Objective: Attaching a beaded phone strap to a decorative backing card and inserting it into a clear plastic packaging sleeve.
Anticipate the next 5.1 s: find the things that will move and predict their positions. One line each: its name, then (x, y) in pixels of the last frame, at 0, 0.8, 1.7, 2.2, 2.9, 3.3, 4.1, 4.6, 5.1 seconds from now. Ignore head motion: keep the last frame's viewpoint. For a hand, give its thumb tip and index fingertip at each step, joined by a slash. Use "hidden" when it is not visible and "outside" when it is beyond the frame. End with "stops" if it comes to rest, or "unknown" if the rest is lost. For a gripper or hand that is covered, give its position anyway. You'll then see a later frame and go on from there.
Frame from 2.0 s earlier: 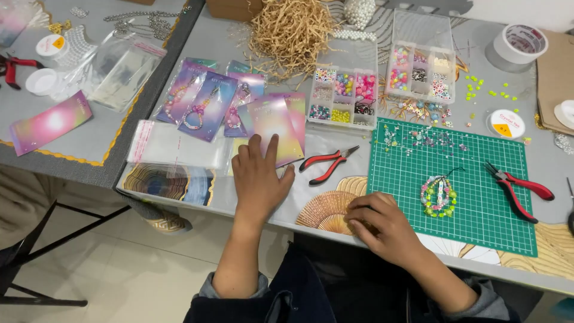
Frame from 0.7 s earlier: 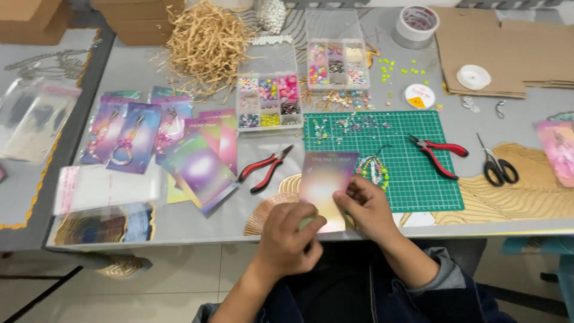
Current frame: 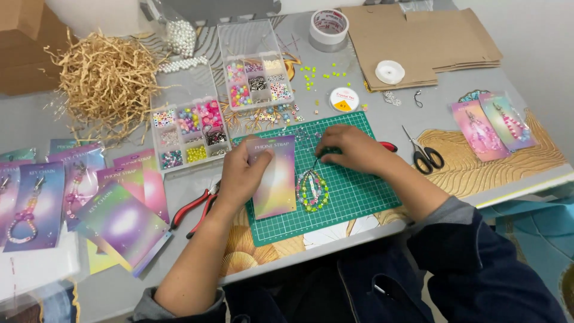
pastel phone strap backing card: (274, 177) (279, 157) (286, 156) (286, 154) (292, 153) (296, 150) (292, 156) (292, 164) (295, 157)
green and pink beaded phone strap: (313, 190) (314, 191) (301, 181) (299, 180) (301, 180) (307, 169) (299, 173) (286, 196) (294, 188)
left hand: (265, 153)/(266, 153) (267, 138)/(273, 130) (276, 147)/(286, 139) (276, 153)/(282, 143) (283, 152)/(291, 142) (292, 158)/(295, 141) (287, 158)/(289, 150) (289, 162)/(286, 154) (294, 163)/(294, 160)
right hand: (322, 159)/(321, 155) (317, 170)/(315, 164) (295, 156)/(309, 149) (297, 159)/(313, 157) (297, 155)/(309, 153) (304, 150)/(312, 151) (299, 158)/(314, 131) (293, 162)/(295, 160) (290, 157)/(304, 161)

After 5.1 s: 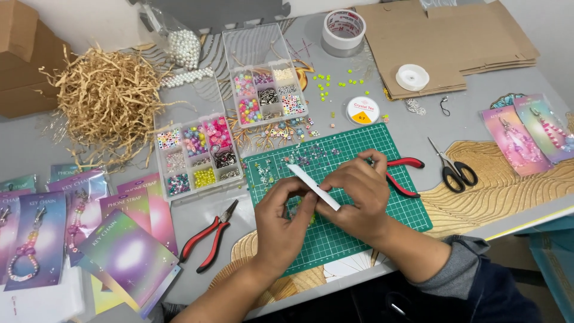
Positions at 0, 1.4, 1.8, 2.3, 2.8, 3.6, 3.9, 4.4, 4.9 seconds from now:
pastel phone strap backing card: (314, 187) (332, 199) (333, 199) (332, 199) (333, 196) (335, 200) (336, 201) (331, 194) (334, 194)
red-handled round-nose pliers: (399, 171) (393, 191) (352, 211) (350, 211) (353, 209) (362, 201) (361, 196) (356, 211) (357, 207)
left hand: (313, 193)/(313, 190) (309, 210)/(303, 186) (311, 212)/(306, 188) (311, 213)/(307, 190) (313, 214)/(311, 190) (313, 215)/(314, 192) (314, 215)/(315, 191) (314, 204)/(313, 185) (316, 206)/(313, 187)
right hand: (309, 187)/(324, 192) (391, 201)/(394, 179) (361, 218)/(358, 200) (357, 219)/(356, 199) (360, 220)/(358, 200) (365, 209)/(366, 191) (364, 205)/(365, 188) (361, 218)/(356, 202) (359, 218)/(357, 200)

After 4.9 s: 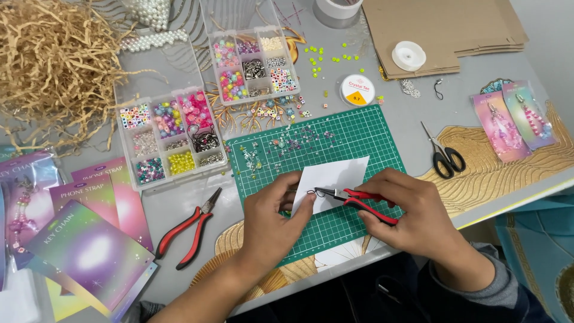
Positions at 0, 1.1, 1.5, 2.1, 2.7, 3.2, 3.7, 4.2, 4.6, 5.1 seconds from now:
pastel phone strap backing card: (330, 184) (328, 192) (325, 204) (330, 203) (327, 203) (320, 199) (320, 201) (314, 201) (315, 199) (322, 206)
red-handled round-nose pliers: (356, 199) (383, 182) (361, 170) (349, 157) (345, 159) (350, 158) (353, 161) (349, 161) (353, 162) (358, 171)
left hand: (310, 197)/(308, 176) (310, 195)/(305, 178) (315, 201)/(308, 174) (312, 195)/(320, 192) (312, 194)/(319, 195) (295, 181)/(305, 196) (302, 180)/(300, 193) (298, 195)/(312, 198) (302, 194)/(313, 189) (315, 195)/(306, 182)
right hand: (357, 210)/(355, 190) (384, 195)/(376, 171) (337, 195)/(354, 171) (331, 184)/(340, 171) (325, 186)/(334, 173) (324, 184)/(334, 172) (324, 187)/(335, 175) (321, 187)/(333, 176) (324, 187)/(335, 176) (331, 198)/(337, 184)

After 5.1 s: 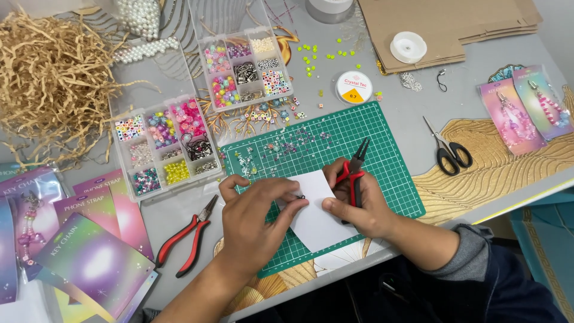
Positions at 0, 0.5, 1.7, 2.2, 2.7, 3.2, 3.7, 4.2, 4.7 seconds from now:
pastel phone strap backing card: (316, 211) (319, 214) (322, 212) (319, 219) (320, 216) (320, 216) (323, 220) (327, 221) (335, 230)
red-handled round-nose pliers: (352, 173) (359, 177) (349, 162) (347, 165) (350, 164) (352, 163) (351, 165) (351, 166) (365, 220)
left hand: (308, 200)/(297, 188) (310, 206)/(296, 180) (302, 195)/(299, 199) (303, 208)/(301, 192) (301, 202)/(303, 190) (302, 207)/(304, 190) (306, 206)/(310, 193) (311, 207)/(308, 200) (304, 214)/(312, 236)
right hand: (325, 202)/(331, 187) (327, 204)/(338, 190) (325, 198)/(332, 178) (322, 200)/(326, 179) (324, 199)/(326, 181) (326, 203)/(327, 183) (327, 204)/(326, 184) (327, 206)/(328, 189) (364, 249)/(351, 215)

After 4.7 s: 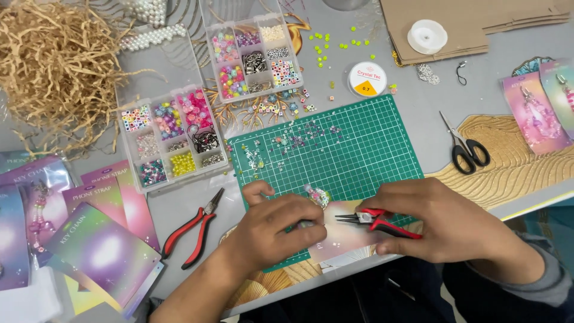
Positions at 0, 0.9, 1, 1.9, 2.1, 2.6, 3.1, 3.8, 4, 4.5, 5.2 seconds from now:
pastel phone strap backing card: (343, 231) (342, 238) (342, 238) (368, 243) (370, 239) (357, 238) (354, 242) (360, 247) (377, 257) (334, 205) (321, 208)
green and pink beaded phone strap: (317, 196) (325, 202) (325, 202) (332, 219) (332, 216) (329, 215) (326, 213) (336, 208) (356, 210) (345, 206) (329, 201)
red-handled round-nose pliers: (375, 222) (372, 237) (372, 236) (383, 214) (383, 211) (380, 210) (384, 202) (413, 158) stops
left hand: (311, 212)/(319, 236) (318, 221)/(323, 242) (321, 223)/(326, 241) (315, 214)/(327, 224) (318, 214)/(328, 224) (295, 219)/(326, 227) (319, 212)/(326, 214) (329, 214)/(336, 226) (354, 221)/(364, 240) (310, 238)/(320, 216) (309, 210)/(310, 196)
right hand: (373, 251)/(360, 214) (372, 253)/(369, 227) (372, 253)/(367, 227) (400, 235)/(376, 237) (397, 229)/(374, 233) (391, 231)/(369, 231) (381, 226)/(361, 215) (379, 187)/(376, 148) (354, 222)/(327, 190) (362, 210)/(345, 196) (317, 206)/(317, 197)

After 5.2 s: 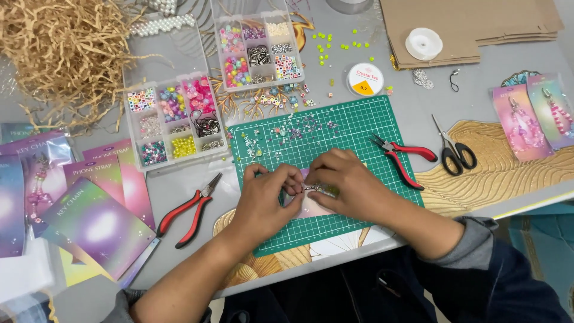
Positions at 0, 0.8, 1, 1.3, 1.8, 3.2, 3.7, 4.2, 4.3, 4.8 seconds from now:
green and pink beaded phone strap: (321, 189) (325, 191) (325, 190) (326, 191) (327, 186) (328, 180) (320, 178) (324, 181) stops
left hand: (301, 197)/(303, 183) (302, 193)/(307, 171) (301, 193)/(302, 184) (302, 189)/(308, 188) (303, 190)/(303, 185) (297, 191)/(298, 179) (300, 187)/(297, 178) (297, 187)/(302, 178) stops
right hand: (309, 193)/(310, 185) (309, 185)/(317, 188) (310, 186)/(315, 187) (312, 189)/(315, 189) (313, 183)/(312, 183) (328, 177)/(320, 172) (303, 187)/(305, 185) (304, 186)/(307, 186) (305, 185)/(308, 186) (310, 190)/(312, 190)

